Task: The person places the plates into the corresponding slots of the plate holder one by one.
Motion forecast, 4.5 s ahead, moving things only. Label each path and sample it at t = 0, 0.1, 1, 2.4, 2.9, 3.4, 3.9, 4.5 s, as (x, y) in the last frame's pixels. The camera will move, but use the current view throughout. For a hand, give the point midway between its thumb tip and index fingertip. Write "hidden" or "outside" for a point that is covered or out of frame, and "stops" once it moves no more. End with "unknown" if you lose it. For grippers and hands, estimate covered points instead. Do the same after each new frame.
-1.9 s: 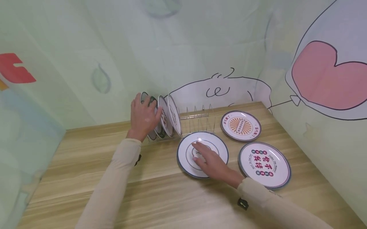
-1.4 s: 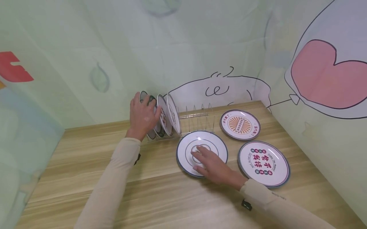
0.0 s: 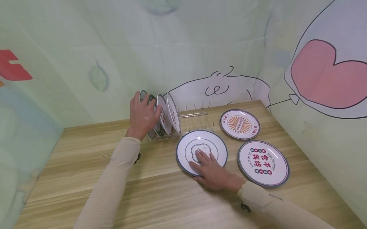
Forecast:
white blue-rimmed plate with flower outline: (201, 153) (201, 153) (202, 151) (199, 140) (196, 136) (191, 131) (190, 125) (189, 118)
right hand: (185, 168) (185, 168) (190, 166) (195, 148) (191, 142) (185, 136) (184, 130) (183, 121)

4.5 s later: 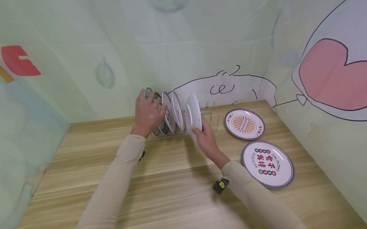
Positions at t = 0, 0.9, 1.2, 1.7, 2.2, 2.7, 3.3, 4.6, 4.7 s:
white blue-rimmed plate with flower outline: (194, 117) (189, 109) stops
right hand: (188, 119) (181, 113) (180, 111) (179, 110) (178, 111) (178, 112) (178, 111) (200, 120) (204, 121)

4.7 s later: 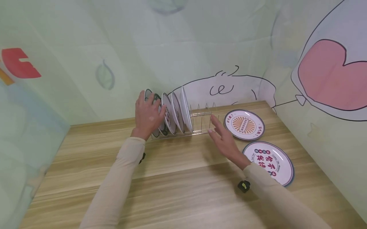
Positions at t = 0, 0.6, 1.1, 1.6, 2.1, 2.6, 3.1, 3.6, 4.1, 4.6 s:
plate with red Chinese characters: (268, 163) (268, 163) (268, 163) (268, 163) (268, 163) (269, 162) (271, 160) (268, 159) (247, 150) (230, 151)
right hand: (203, 122) (225, 129) (235, 143) (234, 155) (234, 154) (240, 155) (241, 156) (242, 152) (235, 147) (220, 143)

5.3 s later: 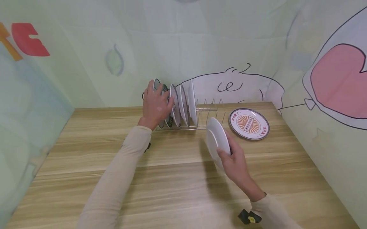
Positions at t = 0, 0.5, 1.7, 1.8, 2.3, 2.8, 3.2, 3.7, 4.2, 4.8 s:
plate with red Chinese characters: (218, 143) (215, 138) (209, 123) (209, 122) (208, 116) (205, 110) (203, 107) (202, 105) stops
right hand: (212, 138) (210, 135) (203, 121) (203, 120) (202, 114) (199, 108) (197, 104) (195, 102) stops

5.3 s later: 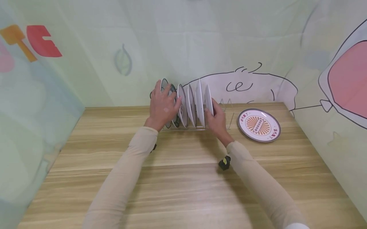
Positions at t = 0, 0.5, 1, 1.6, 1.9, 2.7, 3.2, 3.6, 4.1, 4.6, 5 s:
right hand: (200, 103) (204, 106) (218, 111) (231, 123) (236, 126) (240, 133) (241, 133) (241, 132) (243, 128) (248, 126) (247, 125)

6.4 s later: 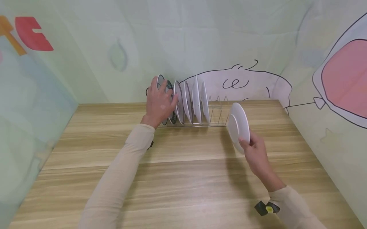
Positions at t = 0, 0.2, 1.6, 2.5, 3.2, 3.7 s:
plate with orange sunburst: (238, 128) (234, 131) (222, 113) (218, 103) (214, 101) (214, 102)
right hand: (232, 132) (228, 135) (216, 115) (210, 106) (206, 106) (213, 98)

